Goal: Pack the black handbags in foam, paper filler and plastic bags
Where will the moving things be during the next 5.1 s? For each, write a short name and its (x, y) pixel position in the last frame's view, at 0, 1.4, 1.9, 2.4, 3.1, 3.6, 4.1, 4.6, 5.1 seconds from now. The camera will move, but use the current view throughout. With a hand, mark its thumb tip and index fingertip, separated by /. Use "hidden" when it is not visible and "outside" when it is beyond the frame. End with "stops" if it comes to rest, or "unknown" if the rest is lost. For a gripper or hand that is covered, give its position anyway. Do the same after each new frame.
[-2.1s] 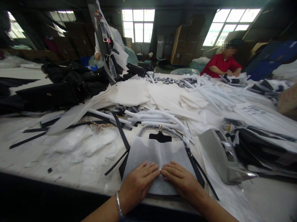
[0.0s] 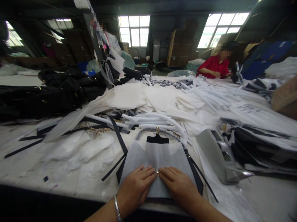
translucent protective sheet: (157, 170) hidden (157, 158) (157, 157) (157, 157) (158, 160) (158, 164) (159, 177) (158, 175)

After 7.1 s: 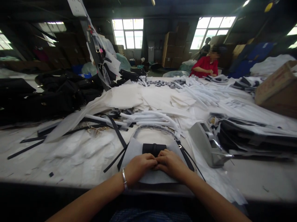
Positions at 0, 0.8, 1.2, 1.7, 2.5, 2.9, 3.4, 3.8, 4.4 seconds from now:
white rectangular foam pad: (176, 112) (176, 112) (176, 112) (173, 110) (153, 142) (154, 167) (154, 161) (155, 163) (154, 164)
left hand: (154, 165)/(157, 166) (156, 163)/(153, 163) (154, 177)/(160, 172) (164, 158)/(166, 152) (152, 175)/(155, 174) (148, 182)/(153, 173) (144, 180)/(152, 170) (145, 181)/(152, 170) (144, 183)/(150, 177)
right hand: (155, 168)/(153, 164) (156, 169)/(153, 160) (156, 169)/(151, 157) (170, 112)/(170, 109) (158, 145)/(154, 140) (160, 174)/(150, 161) (162, 164)/(154, 153) (164, 170)/(153, 157) (156, 174)/(154, 157)

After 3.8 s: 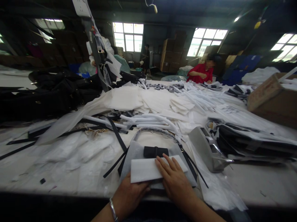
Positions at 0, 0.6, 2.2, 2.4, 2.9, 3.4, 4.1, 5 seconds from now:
white rectangular foam pad: (157, 168) (156, 169) (160, 169) (164, 167) (162, 168) (159, 170) stops
curved white foam tube: (165, 119) (165, 119) (161, 209) (157, 209) (163, 184) hidden hidden hidden
left hand: (147, 188)/(154, 176) (147, 190)/(153, 184) (150, 177)/(164, 169) (150, 177)/(165, 168) (158, 195)/(164, 166) (154, 179)/(164, 171) (160, 182)/(169, 175) (153, 181)/(172, 176)
right hand: (167, 176)/(155, 162) (159, 180)/(156, 162) (208, 194)/(199, 178) (200, 219)/(187, 209) (175, 191)/(167, 183) (182, 188)/(173, 179) (185, 189)/(174, 180) (194, 196)/(196, 182)

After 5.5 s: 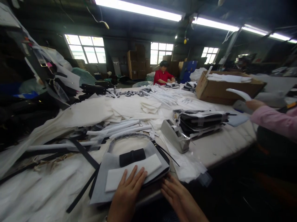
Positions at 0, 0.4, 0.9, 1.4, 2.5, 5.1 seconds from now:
black handbag: (132, 171) (132, 171) (130, 170) (130, 166) (128, 159) (133, 166)
translucent protective sheet: (130, 173) (130, 173) (125, 172) (115, 169) (112, 165) (130, 170)
white rectangular foam pad: (133, 173) (133, 173) (127, 172) (119, 168) (112, 165) (132, 171)
curved white foam tube: hidden hidden hidden (148, 163) (142, 154) hidden
left hand: (128, 188)/(147, 172) (126, 188)/(146, 172) (133, 192)/(141, 172) (127, 179)/(130, 165) (121, 175)/(123, 155) (136, 181)/(142, 172)
right hand: (169, 181)/(164, 172) (169, 183)/(166, 179) (161, 176)/(162, 174) (172, 168)/(167, 162) (172, 157)/(172, 149) (160, 165)/(151, 157)

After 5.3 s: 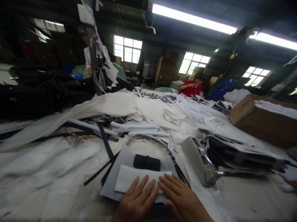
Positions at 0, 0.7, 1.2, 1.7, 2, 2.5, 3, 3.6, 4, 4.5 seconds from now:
thin translucent wrapping strip: hidden hidden (159, 152) (162, 155) (162, 153) (166, 153) (169, 153) (167, 169) (168, 154) (169, 152)
left hand: (152, 198)/(159, 189) (160, 201)/(165, 188) (159, 201)/(169, 192) stops
right hand: (166, 203)/(158, 182) (171, 202)/(163, 188) (158, 149)/(159, 146) (159, 152)/(160, 148) (159, 150)/(159, 147) (165, 146)/(165, 145) (172, 149)/(172, 149) (178, 182)/(168, 178) (172, 142)/(170, 145) (176, 139)/(173, 142)

